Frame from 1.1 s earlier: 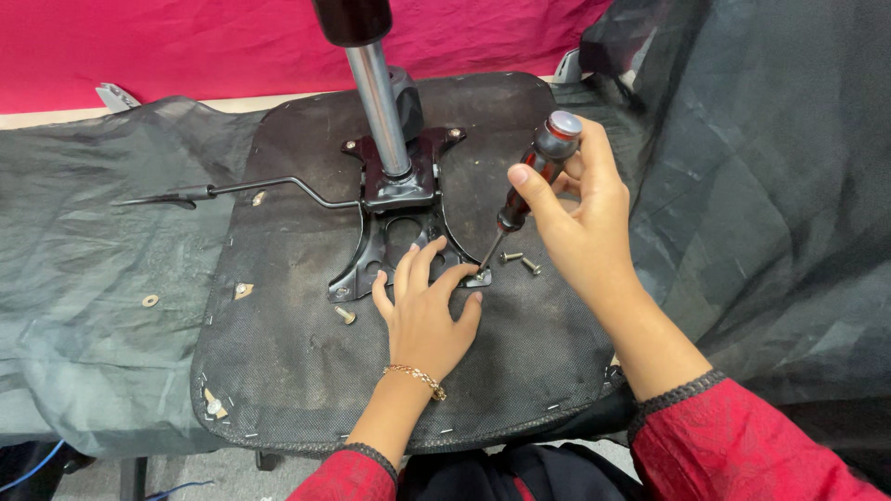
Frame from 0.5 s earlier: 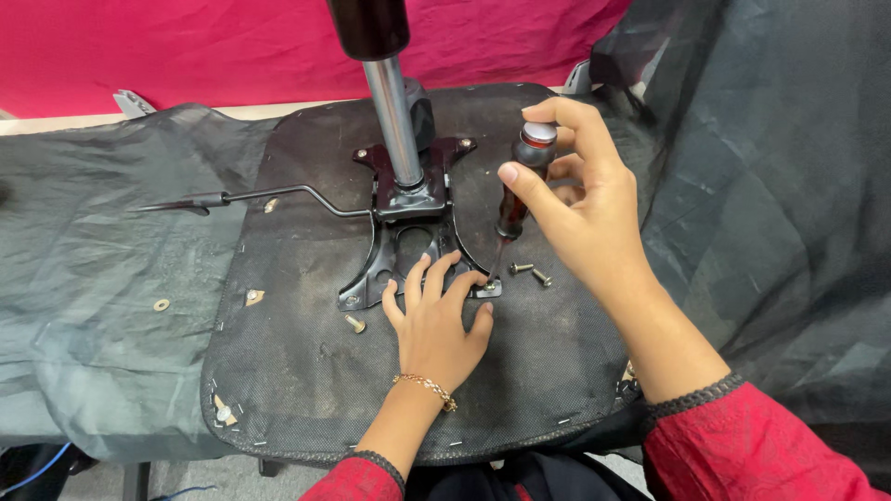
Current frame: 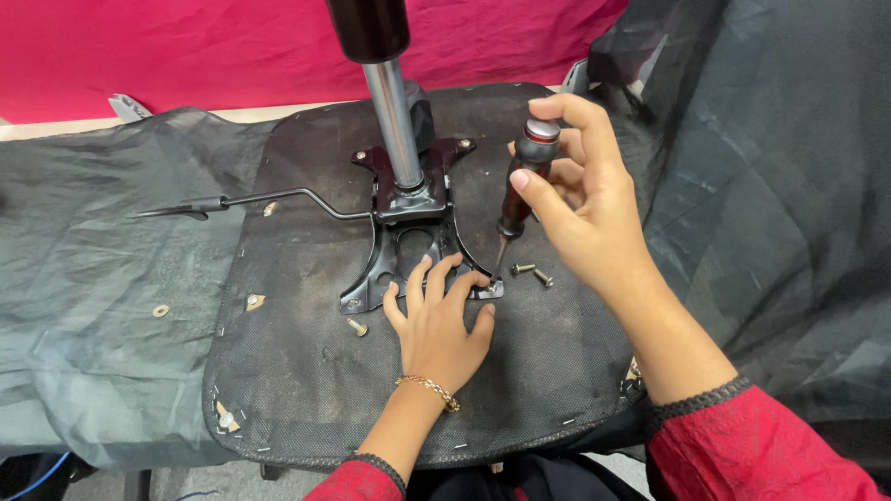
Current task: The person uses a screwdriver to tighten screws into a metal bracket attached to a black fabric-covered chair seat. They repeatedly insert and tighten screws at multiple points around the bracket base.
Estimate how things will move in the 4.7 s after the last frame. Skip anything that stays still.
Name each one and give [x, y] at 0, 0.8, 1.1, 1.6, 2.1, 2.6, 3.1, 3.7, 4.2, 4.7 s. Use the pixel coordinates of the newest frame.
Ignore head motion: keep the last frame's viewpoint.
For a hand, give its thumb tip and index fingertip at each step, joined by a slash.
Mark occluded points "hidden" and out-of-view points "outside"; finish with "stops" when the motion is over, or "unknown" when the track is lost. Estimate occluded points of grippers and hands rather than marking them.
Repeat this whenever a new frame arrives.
red and black screwdriver: [523, 185] [523, 194] [519, 190] [518, 193] [531, 192] [525, 195] [520, 195] [497, 199] [489, 201] [484, 206]
left hand: [487, 314]/[483, 289] [488, 315]/[484, 288] [489, 315]/[485, 283] [489, 314]/[487, 285] [489, 314]/[486, 284] [489, 315]/[485, 285] [485, 301]/[475, 269] [505, 223]/[486, 177] [526, 226]/[493, 170] [514, 226]/[495, 172]
right hand: [514, 178]/[539, 106] [496, 191]/[521, 121] [490, 200]/[513, 119] [497, 204]/[524, 121] [506, 186]/[533, 120] [499, 196]/[521, 119] [497, 204]/[516, 128] [482, 202]/[500, 137] [482, 207]/[502, 139] [479, 202]/[509, 132]

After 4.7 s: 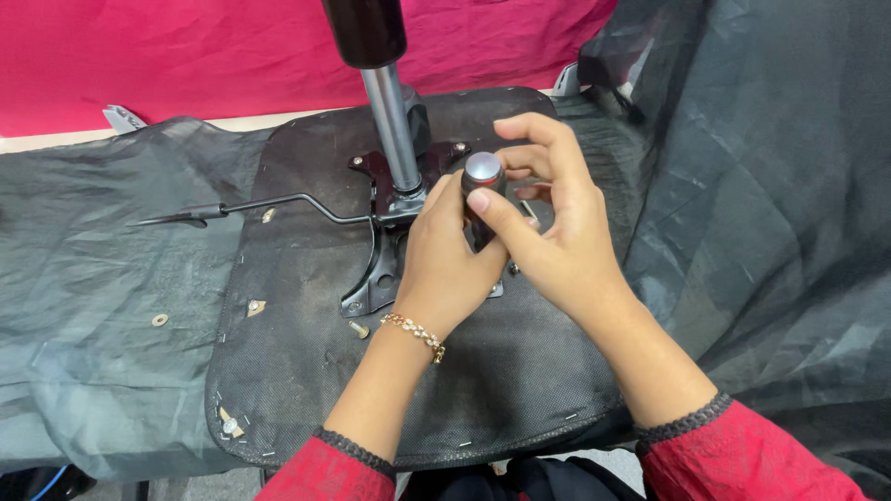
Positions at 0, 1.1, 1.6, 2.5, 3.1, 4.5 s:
red and black screwdriver: [483, 205] [507, 199] stops
left hand: [511, 224]/[491, 172] [511, 222]/[508, 167] [516, 222]/[508, 168] [522, 220]/[511, 168] [524, 230]/[496, 194] [516, 223]/[490, 183]
right hand: [480, 200]/[508, 131] [526, 174]/[528, 136] [506, 188]/[529, 140] [511, 186]/[523, 132] [487, 214]/[506, 150] [491, 202]/[506, 140]

